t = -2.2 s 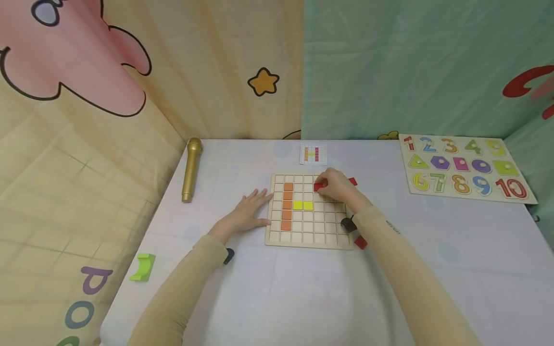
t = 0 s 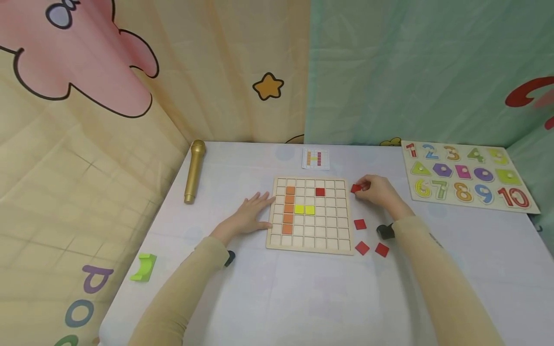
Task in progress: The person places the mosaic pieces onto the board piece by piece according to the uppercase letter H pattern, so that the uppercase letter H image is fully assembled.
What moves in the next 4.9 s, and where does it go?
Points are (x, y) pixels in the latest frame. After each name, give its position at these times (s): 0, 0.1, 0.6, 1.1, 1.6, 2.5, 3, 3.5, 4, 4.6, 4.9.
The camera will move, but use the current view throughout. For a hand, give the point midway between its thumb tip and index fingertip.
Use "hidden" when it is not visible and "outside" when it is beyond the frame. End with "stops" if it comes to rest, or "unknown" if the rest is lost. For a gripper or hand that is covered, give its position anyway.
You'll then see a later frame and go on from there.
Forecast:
red square mosaic tile: (356, 188) (356, 189) (343, 188) (324, 194) (320, 200) stops
right hand: (356, 190) (356, 190) (343, 190) (323, 197) (319, 202) (319, 201) (332, 202) (359, 218) (357, 224) (359, 226) (356, 221)

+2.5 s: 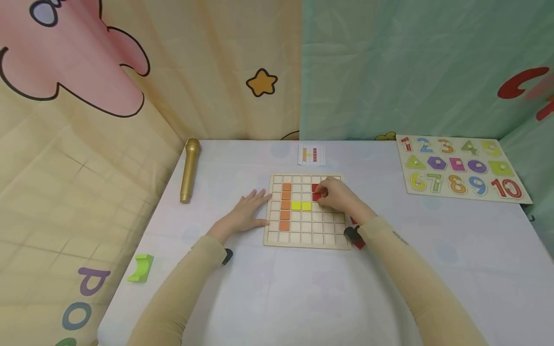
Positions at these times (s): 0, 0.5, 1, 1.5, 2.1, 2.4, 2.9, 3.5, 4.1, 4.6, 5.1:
red square mosaic tile: (354, 221) (354, 221) (356, 218) (355, 218) (357, 218) (354, 214) (325, 202) (318, 206) stops
right hand: (316, 198) (328, 199) (355, 214) (354, 219) (355, 221) (353, 217) (324, 206) (317, 208) (315, 208) (338, 214) (355, 239)

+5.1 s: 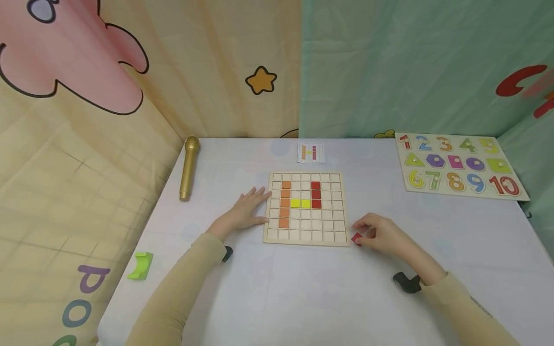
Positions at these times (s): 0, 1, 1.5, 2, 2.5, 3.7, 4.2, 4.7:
red square mosaic tile: (357, 238) (358, 241) (353, 227) (323, 212) (317, 213) stops
right hand: (355, 237) (357, 244) (351, 231) (320, 215) (315, 216) (334, 215) (374, 234) (376, 242)

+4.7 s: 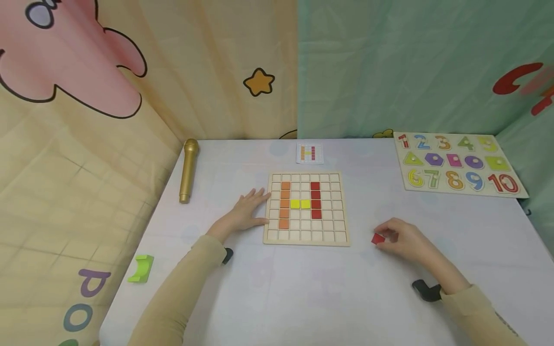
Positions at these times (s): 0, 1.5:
red square mosaic tile: (378, 238) (322, 224)
right hand: (376, 241) (321, 227)

